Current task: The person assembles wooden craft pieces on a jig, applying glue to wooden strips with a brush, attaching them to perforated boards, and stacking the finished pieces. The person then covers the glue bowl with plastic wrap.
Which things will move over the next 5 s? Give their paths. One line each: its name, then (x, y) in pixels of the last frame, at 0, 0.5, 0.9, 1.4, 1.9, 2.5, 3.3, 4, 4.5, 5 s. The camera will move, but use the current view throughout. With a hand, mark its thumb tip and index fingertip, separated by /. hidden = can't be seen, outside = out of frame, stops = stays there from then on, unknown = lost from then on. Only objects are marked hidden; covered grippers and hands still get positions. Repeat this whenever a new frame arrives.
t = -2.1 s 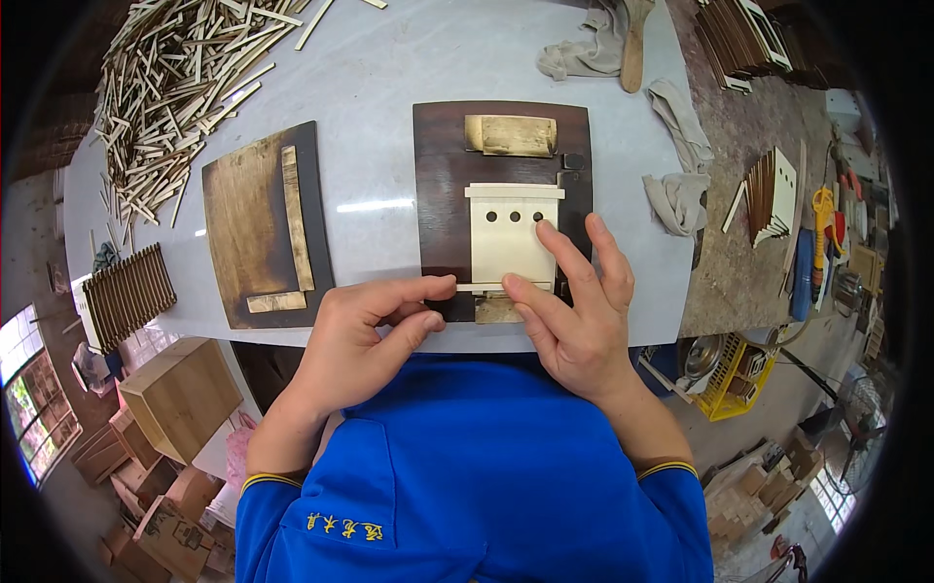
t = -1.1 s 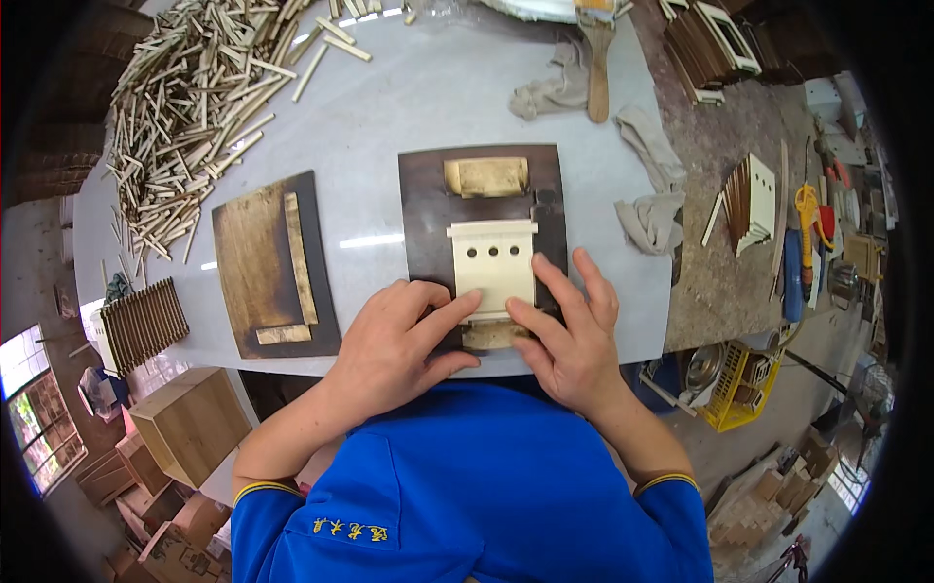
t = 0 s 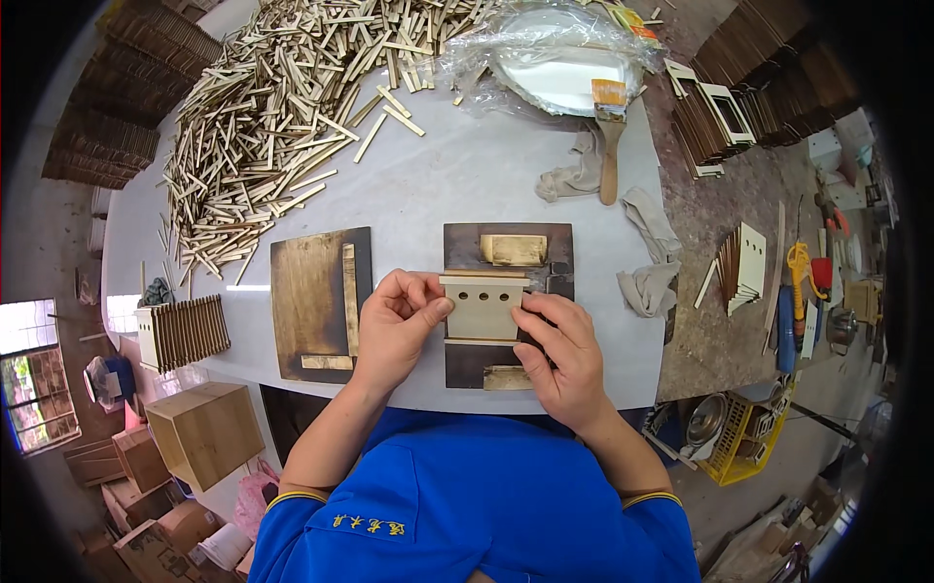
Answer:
three-hole wooden board: (483, 308) (482, 310) (476, 316) (459, 323) (453, 322) (417, 320) (137, 339) (142, 328) (144, 329) (148, 350)
thin wooden strip: (480, 343) (481, 341) (480, 335) (469, 338) (464, 338) (445, 339) hidden hidden hidden hidden
wooden-handled glue brush: (610, 136) (610, 136) (610, 136) (610, 136) (610, 136) (610, 136) (610, 136) (613, 131) (604, 124) (671, 214)
left hand: (446, 309)/(418, 311) (452, 302)/(425, 304) (450, 294)/(424, 297) (440, 297)/(413, 303) (438, 298)/(410, 305) (412, 292)/(385, 301) (130, 328)/(124, 330) (168, 322)/(138, 317) (157, 331)/(135, 320) (206, 277)/(184, 235)
right hand: (512, 350)/(513, 317) (517, 347)/(516, 317) (518, 345)/(514, 310) (505, 347)/(505, 313) (503, 344)/(502, 310) (499, 341)/(492, 306) (660, 174)/(683, 147) (624, 164)/(638, 143) (602, 167)/(608, 172) (621, 256)/(640, 219)

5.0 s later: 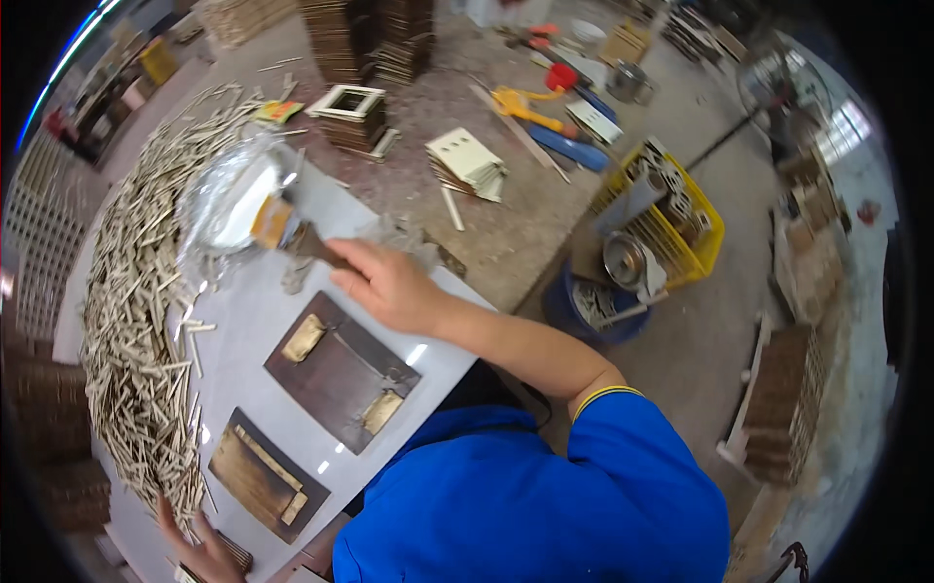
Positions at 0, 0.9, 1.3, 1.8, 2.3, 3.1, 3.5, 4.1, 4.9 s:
wooden-handled glue brush: (301, 239) (580, 313) (561, 317) (603, 285) (631, 254) hidden hidden hidden hidden
gray cloth rag: (406, 243) (406, 243) (406, 243) (406, 243) (406, 243) (406, 243) (370, 259) (350, 259) (357, 252)
left hand: (190, 516)/(157, 500) (266, 374)/(260, 334) (304, 345)/(304, 305) (326, 331)/(330, 291) (341, 347)/(343, 307) (332, 338)/(326, 301) (280, 327)/(267, 295) (201, 268)/(187, 249) (234, 261)/(226, 251)
right hand: (342, 279)/(332, 246) (560, 328)/(554, 327) (541, 330)/(534, 330) (574, 300)/(569, 300) (608, 262)/(597, 261) (553, 276)/(555, 250) (410, 264)/(379, 243) (378, 262)/(349, 251) (294, 157)/(284, 150)

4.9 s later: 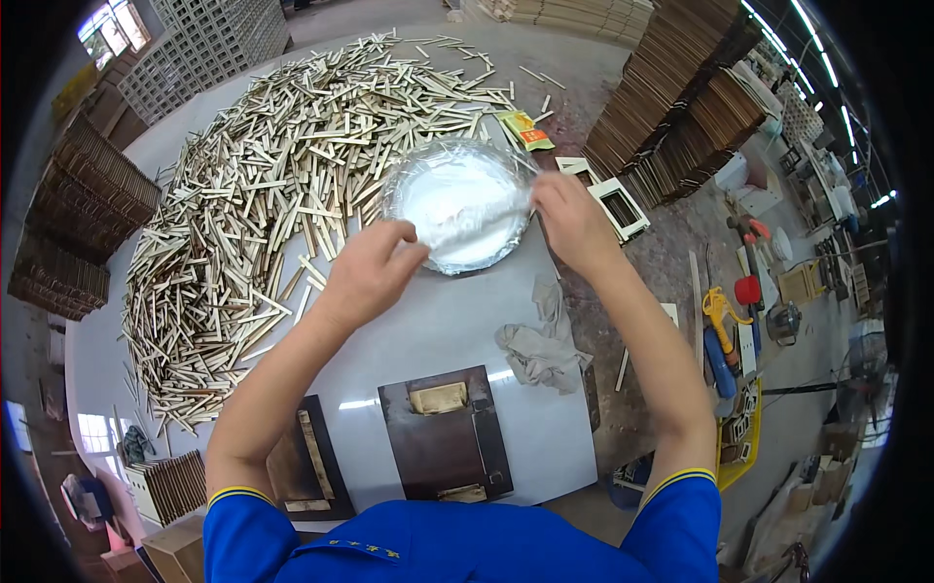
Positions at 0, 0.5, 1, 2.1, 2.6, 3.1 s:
clear plastic wrap: (460, 204) (460, 204) (457, 207) (462, 274) stops
left hand: (413, 260)/(411, 243) (428, 293)/(433, 269) (429, 268)/(410, 219) unknown
right hand: (539, 211)/(534, 196) (530, 238)/(538, 229) (524, 244)/(542, 230) unknown

